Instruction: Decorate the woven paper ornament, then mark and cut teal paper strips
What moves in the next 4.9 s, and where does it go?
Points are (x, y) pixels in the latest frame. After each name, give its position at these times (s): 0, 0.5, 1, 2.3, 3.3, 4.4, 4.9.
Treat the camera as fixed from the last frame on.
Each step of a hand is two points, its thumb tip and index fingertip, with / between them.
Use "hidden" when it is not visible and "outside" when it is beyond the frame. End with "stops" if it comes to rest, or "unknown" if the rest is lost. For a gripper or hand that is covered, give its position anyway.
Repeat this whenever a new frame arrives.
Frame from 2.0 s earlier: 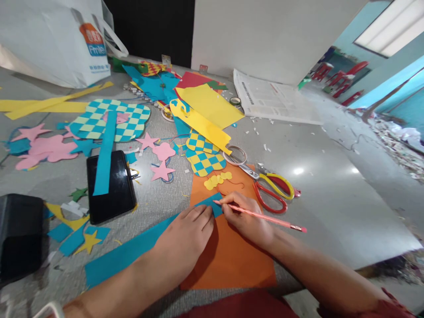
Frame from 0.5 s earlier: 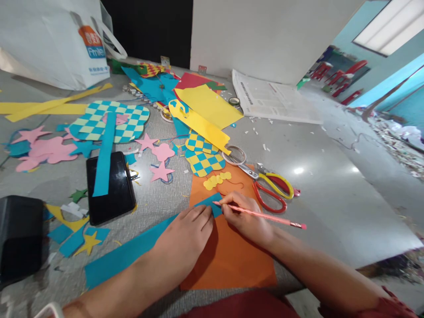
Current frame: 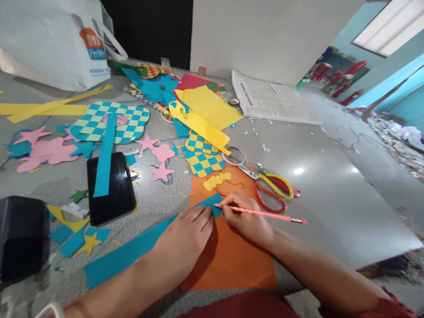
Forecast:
pink pencil: (260, 213) (260, 212) (262, 207) (259, 210) (262, 209) (266, 201) (266, 204)
right hand: (225, 205)/(222, 210) (225, 206)/(224, 213) (227, 205)/(227, 212) (224, 203)/(219, 207) (226, 203)/(224, 210) (231, 203)/(234, 210) (230, 203)/(230, 209)

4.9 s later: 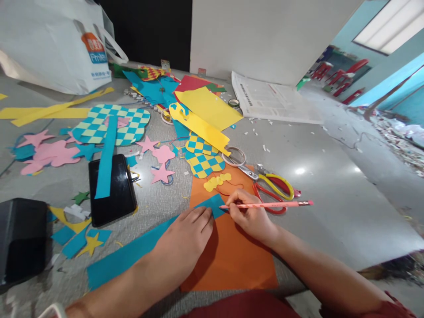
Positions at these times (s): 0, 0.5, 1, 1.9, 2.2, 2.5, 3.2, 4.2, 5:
pink pencil: (266, 205) (288, 213) (272, 233) (265, 233) (265, 233) (265, 232) (264, 232) (261, 229) (260, 229)
right hand: (230, 203)/(230, 210) (236, 206)/(233, 208) (229, 212)/(221, 207) (225, 215)/(223, 216) (226, 214)/(223, 216) (225, 215)/(222, 216) (226, 215)/(222, 216) (224, 214)/(220, 218) (223, 215)/(220, 218)

